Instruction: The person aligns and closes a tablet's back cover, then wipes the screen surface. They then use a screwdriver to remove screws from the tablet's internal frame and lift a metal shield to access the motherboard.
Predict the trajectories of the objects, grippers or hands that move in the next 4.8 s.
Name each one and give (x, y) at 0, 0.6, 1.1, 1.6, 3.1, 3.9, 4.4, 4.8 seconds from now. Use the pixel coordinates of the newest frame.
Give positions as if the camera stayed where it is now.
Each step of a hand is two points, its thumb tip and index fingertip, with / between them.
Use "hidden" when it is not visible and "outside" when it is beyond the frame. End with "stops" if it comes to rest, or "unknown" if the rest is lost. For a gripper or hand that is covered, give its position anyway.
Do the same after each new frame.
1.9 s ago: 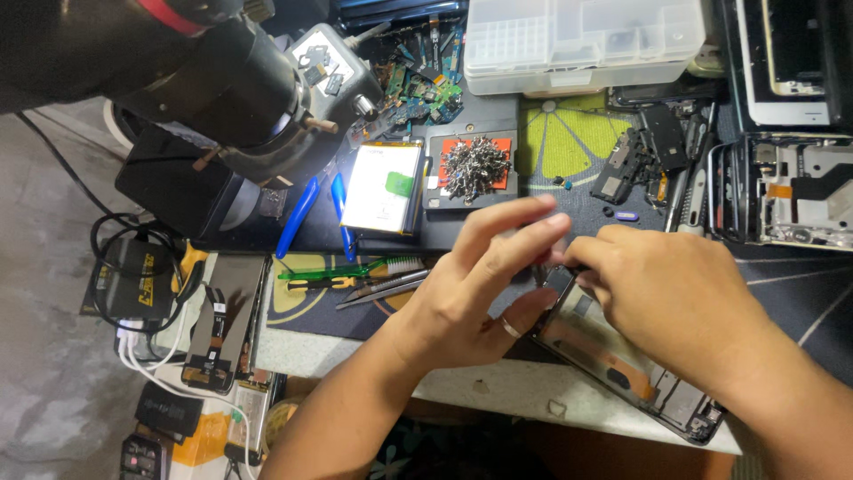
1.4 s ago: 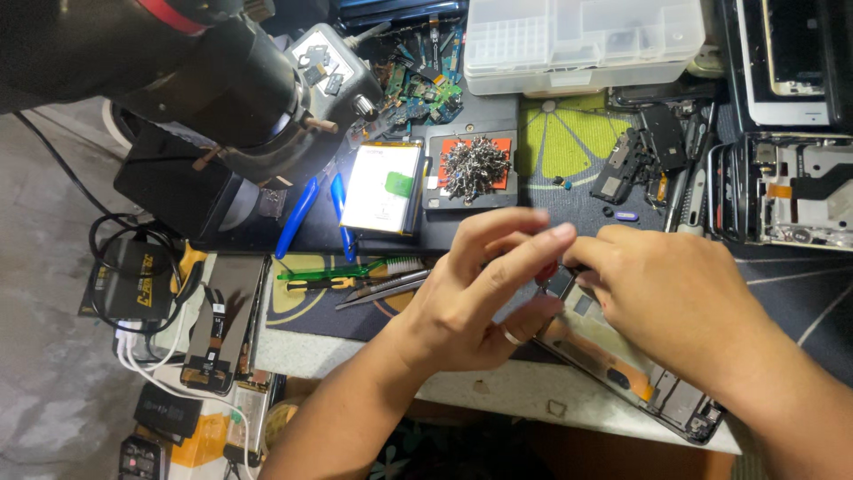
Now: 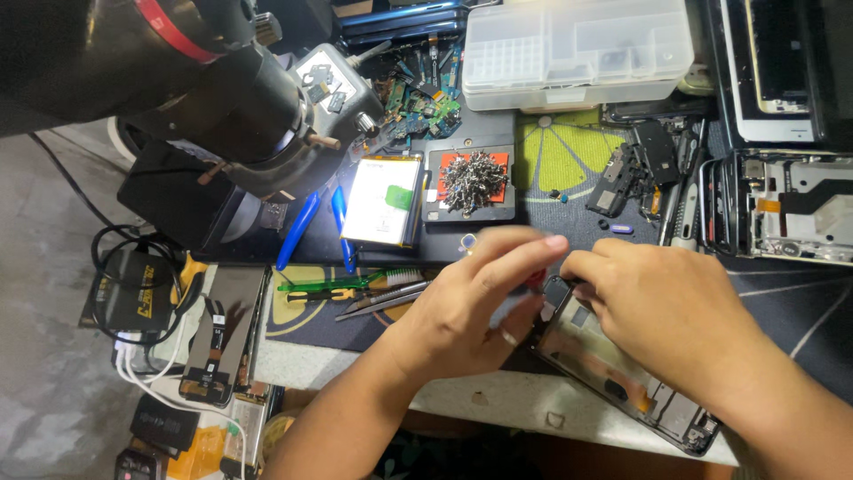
opened smartphone frame: (624, 369) (617, 367) (618, 368) (617, 365) (571, 374) stops
red-capped precision screwdriver: (537, 281) (432, 210) (385, 174) (408, 179) (548, 269) stops
left hand: (536, 301)/(556, 239) (470, 225)/(475, 203) (461, 195)/(413, 138) (450, 190)/(454, 149) (546, 281)/(541, 239) (532, 283)/(555, 240) (543, 282)/(555, 245) (544, 277)/(552, 239)
right hand: (576, 290)/(575, 273) (576, 292)/(573, 276) (576, 291)/(571, 275) (586, 288)/(577, 275) (585, 301)/(604, 291) (595, 299)/(598, 289) (587, 303)/(604, 292) (590, 300)/(604, 293)

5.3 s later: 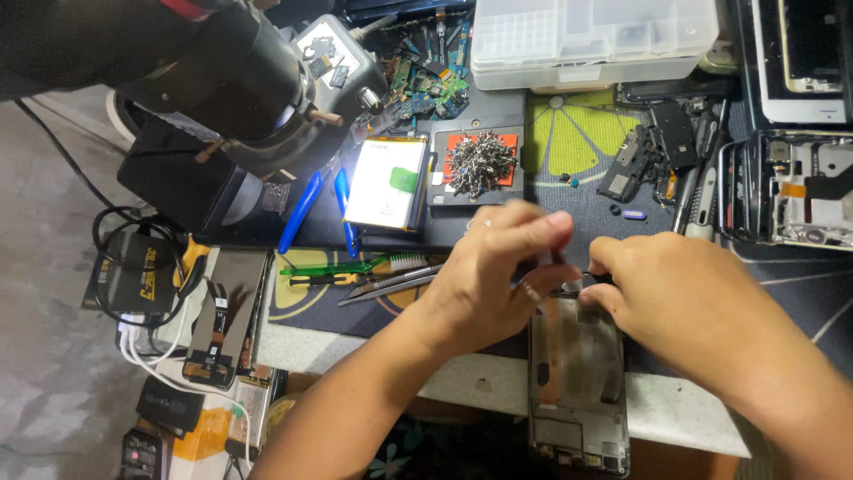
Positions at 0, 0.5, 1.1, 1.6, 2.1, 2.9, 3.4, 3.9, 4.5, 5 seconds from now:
red-capped precision screwdriver: (557, 257) (562, 252) (555, 255) (556, 262) (551, 256) (536, 258) (545, 268) (547, 265) (548, 261) (532, 247)
left hand: (561, 267)/(552, 222) (566, 273)/(549, 221) (573, 286)/(562, 222) (565, 283)/(561, 227) (558, 273)/(542, 223) (552, 274)/(529, 224) (546, 275)/(549, 240) (541, 281)/(565, 242) (557, 270)/(545, 231) (546, 266)/(524, 221)
right hand: (595, 291)/(609, 282) (593, 296)/(612, 284) (589, 296)/(605, 281) (588, 294)/(602, 279) (580, 298)/(607, 282) (575, 289)/(589, 281) (577, 291)/(593, 283) (580, 290)/(603, 285) (589, 287)/(593, 279) (590, 291)/(593, 285)

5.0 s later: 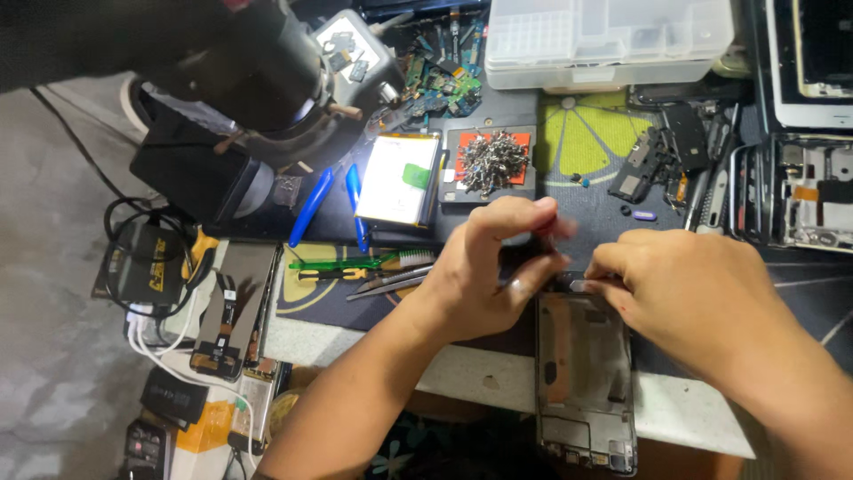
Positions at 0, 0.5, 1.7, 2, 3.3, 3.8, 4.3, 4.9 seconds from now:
red-capped precision screwdriver: (546, 240) (558, 257) (554, 268) (545, 260) (535, 249) (535, 248) (542, 253) (544, 250)
left hand: (559, 260)/(541, 213) (573, 280)/(563, 227) (564, 278)/(556, 235) (563, 279)/(528, 233) (548, 263)/(529, 220) (550, 260)/(532, 218) (541, 262)/(548, 230) (543, 258)/(543, 224)
right hand: (600, 286)/(602, 281) (589, 289)/(604, 279) (588, 287)/(603, 280) (580, 289)/(600, 282) (602, 326)/(600, 317) (593, 322)/(597, 311) (593, 312)/(593, 286) (589, 319)/(588, 291)

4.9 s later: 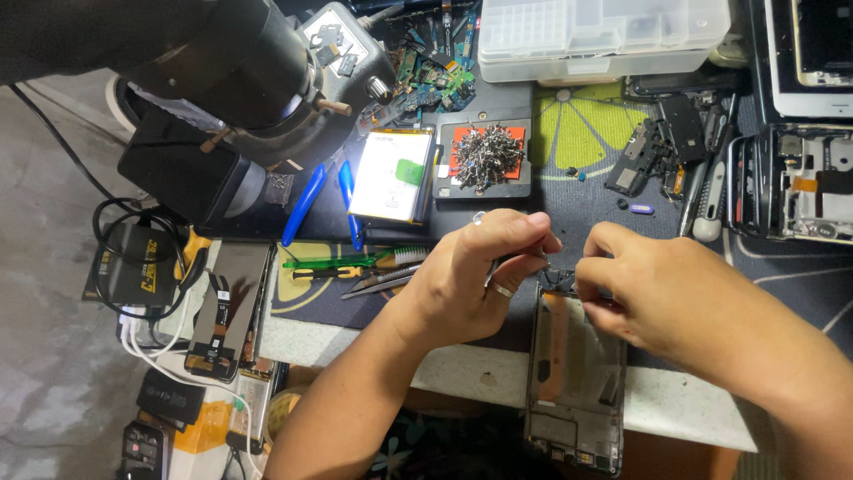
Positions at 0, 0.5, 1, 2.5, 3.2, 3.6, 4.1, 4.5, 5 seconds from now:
opened smartphone frame: (578, 369) (577, 370) (582, 377) (570, 388) (582, 374) (580, 368) stops
red-capped precision screwdriver: (540, 249) (536, 253) (532, 253) (540, 284) (547, 259) (546, 254) (535, 263) (537, 265) (540, 267)
left hand: (539, 257)/(539, 224) (551, 262)/(543, 224) (557, 266)/(532, 221) (548, 279)/(542, 255) (550, 269)/(540, 229) (547, 263)/(538, 218) (539, 270)/(524, 227) (549, 275)/(549, 236) (532, 286)/(563, 247)
right hand: (586, 319)/(585, 290) (588, 305)/(592, 282) (596, 296)/(616, 278) (533, 140)/(530, 116) (563, 287)/(560, 262) (562, 286)/(559, 261) (562, 283)/(562, 269) (564, 285)/(566, 267) (561, 286)/(562, 262)

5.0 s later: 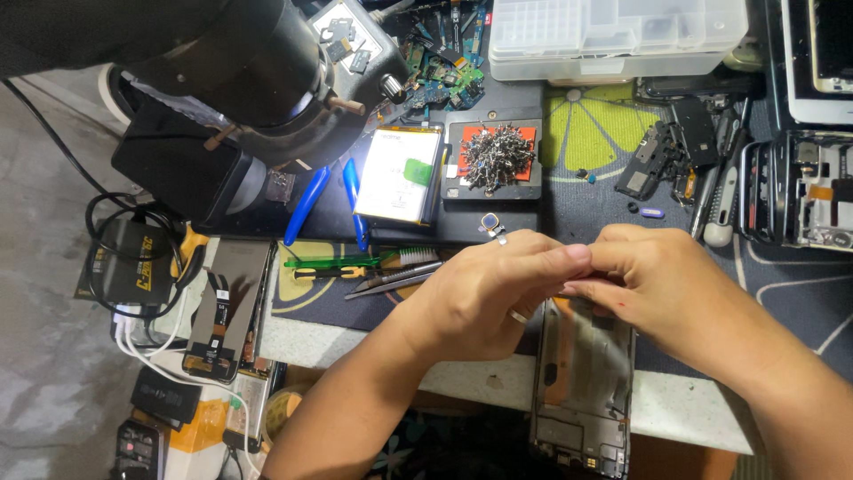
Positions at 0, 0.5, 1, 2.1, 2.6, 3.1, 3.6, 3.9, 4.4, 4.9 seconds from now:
red-capped precision screwdriver: (550, 272) (552, 274) (552, 279) hidden hidden hidden (561, 265) (556, 269) (553, 266) (532, 256)
left hand: (539, 289)/(577, 253) (539, 282)/(561, 247) (544, 281)/(560, 248) (553, 293)/(574, 255) (577, 291)/(572, 253) (568, 287)/(565, 236) (561, 290)/(561, 247) (561, 288)/(555, 242) (560, 279)/(554, 238) (554, 270)/(514, 225)

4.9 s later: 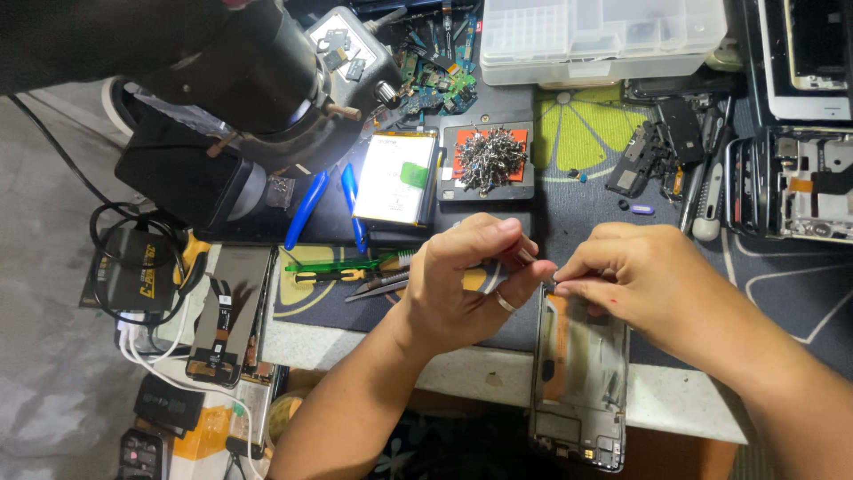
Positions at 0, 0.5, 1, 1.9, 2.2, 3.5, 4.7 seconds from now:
red-capped precision screwdriver: (525, 255) (508, 249) (437, 252) (472, 250) (530, 310) (551, 343) (539, 329)
left hand: (547, 269)/(506, 225) (537, 266)/(482, 218) (465, 257)/(355, 246) (507, 262)/(433, 200) (549, 315)/(549, 287) (548, 384)/(536, 400) (542, 380)/(530, 384)
right hand: (566, 288)/(564, 271) (569, 304)/(563, 283) (572, 253)/(570, 243) (582, 294)/(585, 252) (573, 301)/(574, 267) (568, 302)/(577, 271) (579, 300)/(576, 274)

